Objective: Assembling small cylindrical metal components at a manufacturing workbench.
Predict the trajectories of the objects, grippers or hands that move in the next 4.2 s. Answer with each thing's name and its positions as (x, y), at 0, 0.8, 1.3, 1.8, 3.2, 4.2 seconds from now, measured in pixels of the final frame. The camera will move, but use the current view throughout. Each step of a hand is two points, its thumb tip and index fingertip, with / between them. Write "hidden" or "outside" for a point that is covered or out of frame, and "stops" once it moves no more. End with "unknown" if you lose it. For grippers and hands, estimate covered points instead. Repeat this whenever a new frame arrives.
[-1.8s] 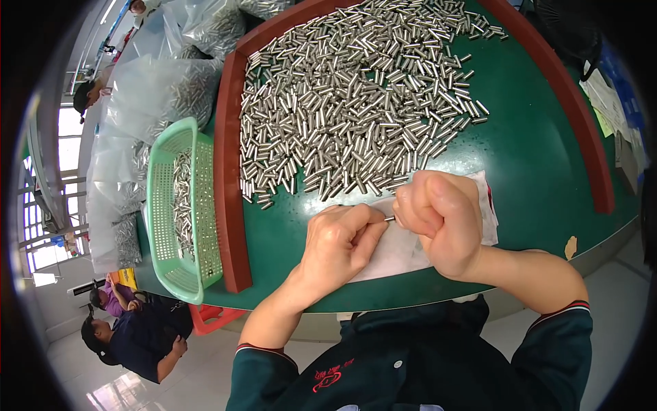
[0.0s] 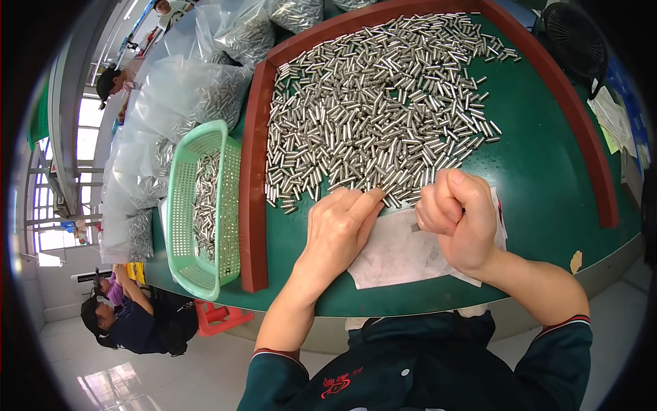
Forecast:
small silver metal cylinder: hidden hidden (405, 228) (405, 228) (406, 227) (368, 204)
left hand: (373, 206)/(375, 197) (383, 214)/(379, 208) (399, 234)/(392, 230) (398, 233)/(391, 232) (399, 231)/(390, 231) (359, 196)/(374, 194)

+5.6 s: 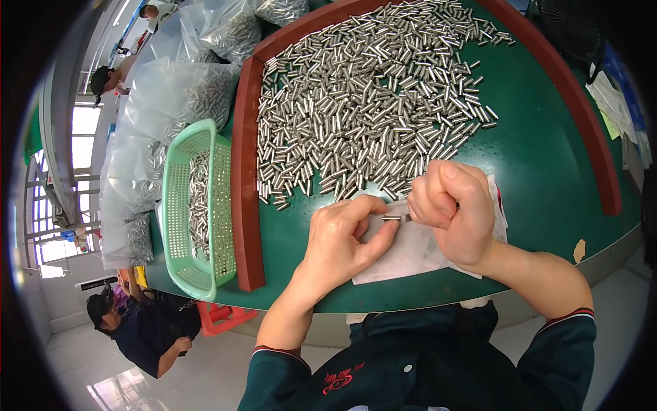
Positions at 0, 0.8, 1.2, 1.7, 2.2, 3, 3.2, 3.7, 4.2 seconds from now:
small silver metal cylinder: (391, 218) (397, 219) (395, 218) (370, 199) hidden hidden hidden hidden hidden
small silver metal cylinder: hidden hidden hidden hidden hidden (382, 209) (389, 219) stops
left hand: (389, 222)/(376, 220) (387, 227)/(381, 225) (388, 225)/(380, 227) (361, 199)/(370, 194) (318, 179)/(330, 200) (373, 217)/(374, 205) (380, 232)/(383, 216) (382, 225)/(377, 223) (383, 225)/(378, 225)
right hand: (439, 170)/(452, 211) (448, 165)/(454, 214) (428, 187)/(440, 224) (435, 176)/(447, 219) (435, 171)/(447, 215) (435, 168)/(448, 210) (433, 168)/(448, 209) (444, 163)/(450, 211) (437, 172)/(445, 220)

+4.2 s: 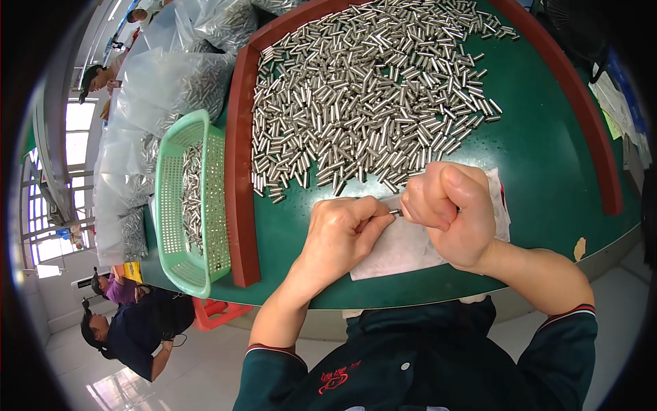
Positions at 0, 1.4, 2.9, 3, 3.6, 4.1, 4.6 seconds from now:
small silver metal cylinder: hidden hidden (391, 219) (391, 218) (392, 220) (350, 186) hidden
left hand: (383, 220)/(377, 219) (318, 167)/(341, 178) (384, 225)/(376, 223) (383, 225)/(375, 223) (386, 224)/(376, 225) (338, 183)/(351, 178) (360, 185)/(344, 191)
right hand: (444, 165)/(450, 216) (436, 167)/(448, 210) (448, 161)/(453, 211) (448, 160)/(452, 214) (432, 190)/(441, 235) (432, 177)/(445, 219) unknown

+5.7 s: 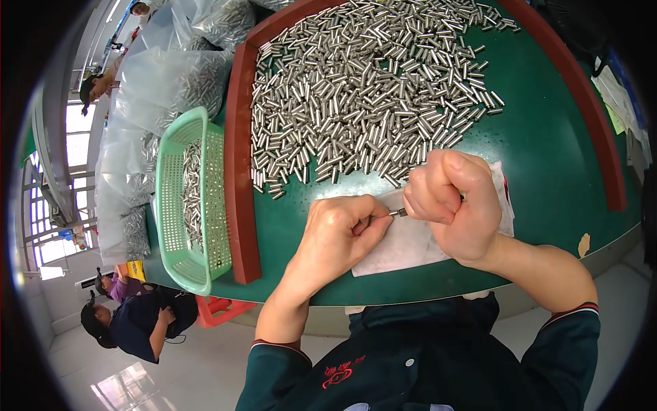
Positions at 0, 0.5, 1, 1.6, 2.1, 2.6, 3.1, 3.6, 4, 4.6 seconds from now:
flat metal hand tool: hidden (396, 214) (405, 216) (400, 215) (403, 217) (407, 218) (401, 217) (402, 214) (392, 226) (420, 205)
small silver metal cylinder: (392, 214) (394, 214) (359, 187) (342, 177) hidden hidden hidden hidden hidden hidden
small silver metal cylinder: hidden hidden hidden hidden hidden (404, 217) (387, 212) (385, 205) (384, 208) (395, 203)
left hand: (379, 221)/(375, 221) (381, 221)/(375, 222) (351, 191)/(355, 191) (329, 165)/(352, 170) (359, 170)/(343, 164) (395, 224)/(394, 214) (395, 228)/(378, 205) (389, 218)/(375, 202) (381, 218)/(375, 206) (391, 210)/(382, 200)

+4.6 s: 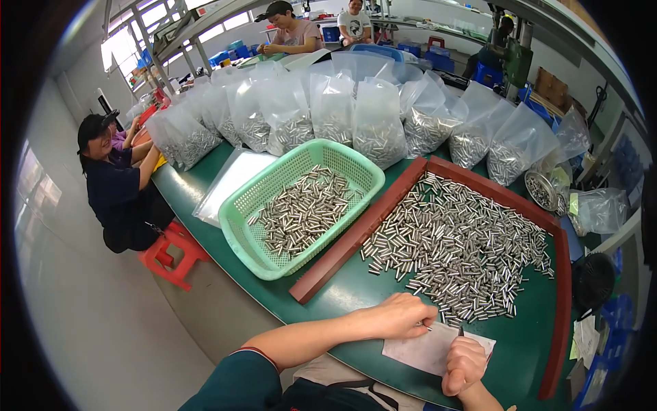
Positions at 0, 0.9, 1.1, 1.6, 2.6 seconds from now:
flat metal hand tool: (461, 333) (475, 330) (480, 325) (466, 330) hidden
left hand: (423, 330)/(422, 322) (422, 327)/(421, 323) (423, 325)/(423, 320) (412, 336)/(410, 329) (415, 328)/(413, 323)
right hand: (449, 370)/(451, 370) (451, 363)/(457, 367) (454, 361)/(463, 361) (482, 354)/(469, 365) unknown

